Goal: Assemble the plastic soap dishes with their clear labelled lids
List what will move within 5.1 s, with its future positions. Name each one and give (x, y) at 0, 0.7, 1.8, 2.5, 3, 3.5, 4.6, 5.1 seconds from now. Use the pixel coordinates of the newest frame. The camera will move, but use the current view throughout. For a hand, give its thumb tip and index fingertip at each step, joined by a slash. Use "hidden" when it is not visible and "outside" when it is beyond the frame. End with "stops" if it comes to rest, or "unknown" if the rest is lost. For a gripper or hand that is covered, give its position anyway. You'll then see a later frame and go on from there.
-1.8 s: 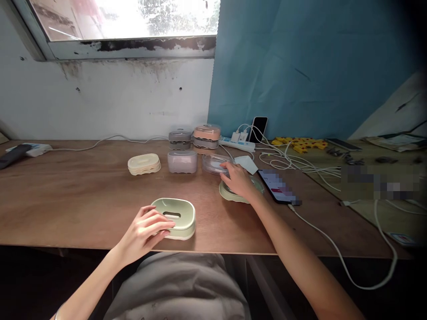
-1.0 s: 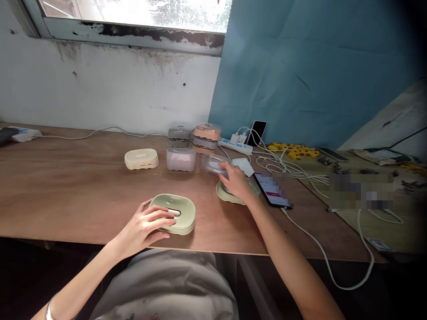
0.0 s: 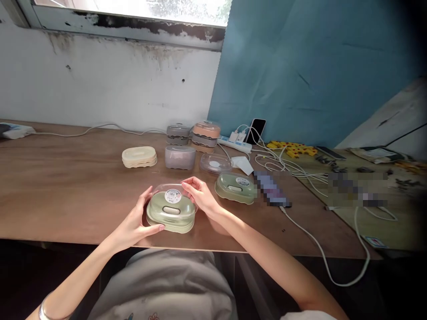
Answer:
green soap dish body: (171, 214) (172, 215) (173, 216) (173, 217) (172, 216) (172, 216) (189, 209) (222, 204)
clear labelled lid: (171, 199) (172, 206) (172, 207) (172, 208) (172, 207) (172, 207) (189, 200) (222, 195)
right hand: (182, 183)/(183, 186) (180, 193)/(183, 195) (179, 194)/(180, 195) (179, 194)/(180, 195) (178, 194)/(180, 195) (179, 195)/(180, 196) (187, 222)/(180, 208) (195, 208)/(183, 199)

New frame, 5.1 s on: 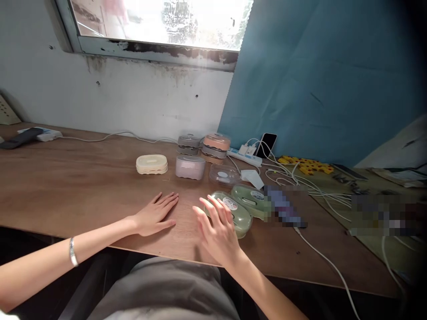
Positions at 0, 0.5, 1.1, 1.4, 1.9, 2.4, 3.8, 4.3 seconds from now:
lilac soap dish body: (191, 164) (188, 165) (187, 163) (186, 162) (189, 165) (190, 171) (144, 160) (147, 162)
left hand: (175, 222)/(180, 200) (185, 174)/(178, 155) (180, 164)/(179, 159) (178, 163)/(177, 159) (182, 166)/(181, 161) (182, 169)/(182, 165) (141, 170)/(134, 164) (147, 174)/(137, 161)
right hand: (204, 219)/(192, 209) (198, 187)/(197, 168) (183, 194)/(183, 173) (182, 196)/(181, 175) (182, 196)/(181, 178) (181, 196)/(180, 180) (181, 197)/(178, 190) (180, 198)/(178, 190)

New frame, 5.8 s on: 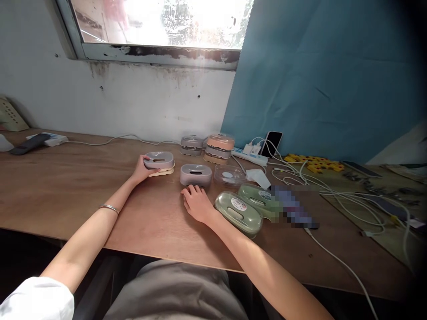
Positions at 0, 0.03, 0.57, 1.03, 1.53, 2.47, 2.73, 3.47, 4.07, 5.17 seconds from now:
lilac soap dish body: (159, 160) (159, 161) (164, 160) (190, 177) (191, 183) (186, 176) (185, 174) (185, 177) (187, 178) (190, 179)
cream drip tray: (161, 169) (162, 170) (166, 163) (190, 179) (191, 184) hidden hidden (186, 177) (186, 178) hidden
clear labelled lid: (229, 175) (229, 175) (229, 175) (229, 175) (229, 175) (230, 178) (228, 177) (209, 161) (188, 171) (190, 174)
left hand: (153, 161)/(151, 158) (154, 161)/(151, 157) (165, 172)/(155, 159) (184, 193)/(180, 172) (187, 177)/(186, 174) unknown
right hand: (186, 200)/(183, 195) (186, 200)/(183, 195) (188, 188)/(191, 174) (198, 175)/(208, 168) (201, 177)/(203, 171) (225, 181)/(221, 174) (223, 178)/(221, 177) (227, 159)/(225, 166) (205, 170)/(202, 170) (206, 170)/(204, 169)

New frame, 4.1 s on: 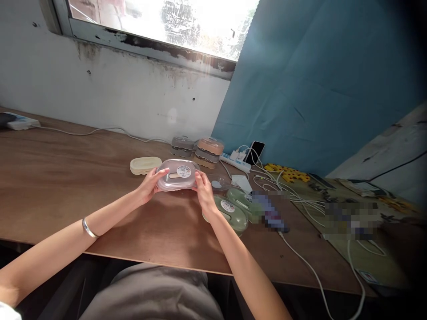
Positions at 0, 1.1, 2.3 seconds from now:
right hand: (196, 172)/(193, 171) (197, 172)/(194, 170) (198, 171)/(198, 163)

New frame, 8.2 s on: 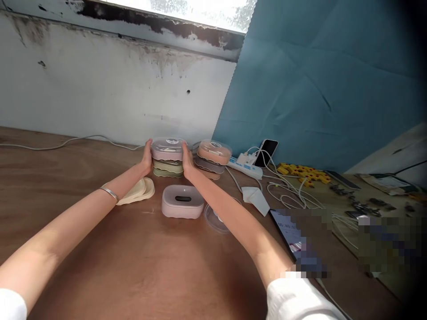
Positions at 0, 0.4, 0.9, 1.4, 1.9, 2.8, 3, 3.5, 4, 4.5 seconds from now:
lilac soap dish body: (183, 200) (183, 200) (181, 203) (182, 197) (175, 221) (163, 249) (164, 251) (170, 242) (172, 246) (177, 250)
cream drip tray: (132, 191) (132, 191) (129, 195) (164, 233) (164, 264) (160, 270) (162, 267) (168, 253) (172, 259) (176, 265)
clear labelled lid: (218, 218) (218, 218) (218, 218) (218, 218) (218, 218) (218, 218) (218, 218) (218, 218) (227, 215) (228, 216)
right hand: (184, 141)/(182, 145) (175, 166)/(184, 158) (188, 221)/(186, 208) (193, 225)/(188, 214) (181, 248)/(179, 242) (162, 287)/(170, 264) (168, 278)/(168, 255) (220, 232)/(207, 214) (231, 234)/(216, 226) (227, 237)/(220, 241)

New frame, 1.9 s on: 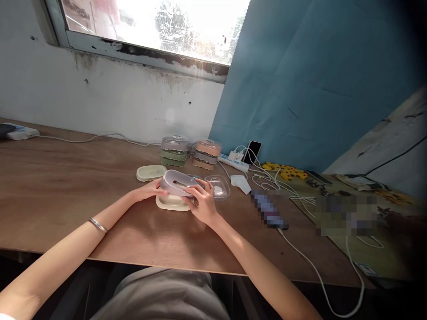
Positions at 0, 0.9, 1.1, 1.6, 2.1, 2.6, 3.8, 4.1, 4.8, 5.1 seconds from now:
lilac soap dish body: (179, 184) (171, 202) (172, 203) (175, 203) (177, 202) (180, 204) stops
cream drip tray: (173, 202) (171, 205) (172, 204) (175, 203) (178, 202) (181, 205) stops
clear labelled lid: (218, 188) (218, 188) (218, 188) (218, 188) (216, 186) (217, 186) (183, 187) (182, 190) (181, 199) (181, 199)
left hand: (169, 193)/(177, 180) (170, 192)/(176, 186) (169, 194)/(176, 189) (170, 194)/(176, 190) (178, 198)/(179, 188) (176, 213)/(182, 191) (177, 193)/(181, 183) (178, 190)/(180, 188) (178, 194)/(180, 190) (178, 200)/(181, 190)
right hand: (184, 196)/(183, 193) (172, 215)/(176, 207) (176, 208)/(176, 199) (210, 191)/(202, 180) (218, 196)/(208, 192) (215, 197)/(211, 201) (203, 181)/(202, 180) (200, 184)/(199, 184) (194, 189)/(194, 190) (196, 190)/(194, 189)

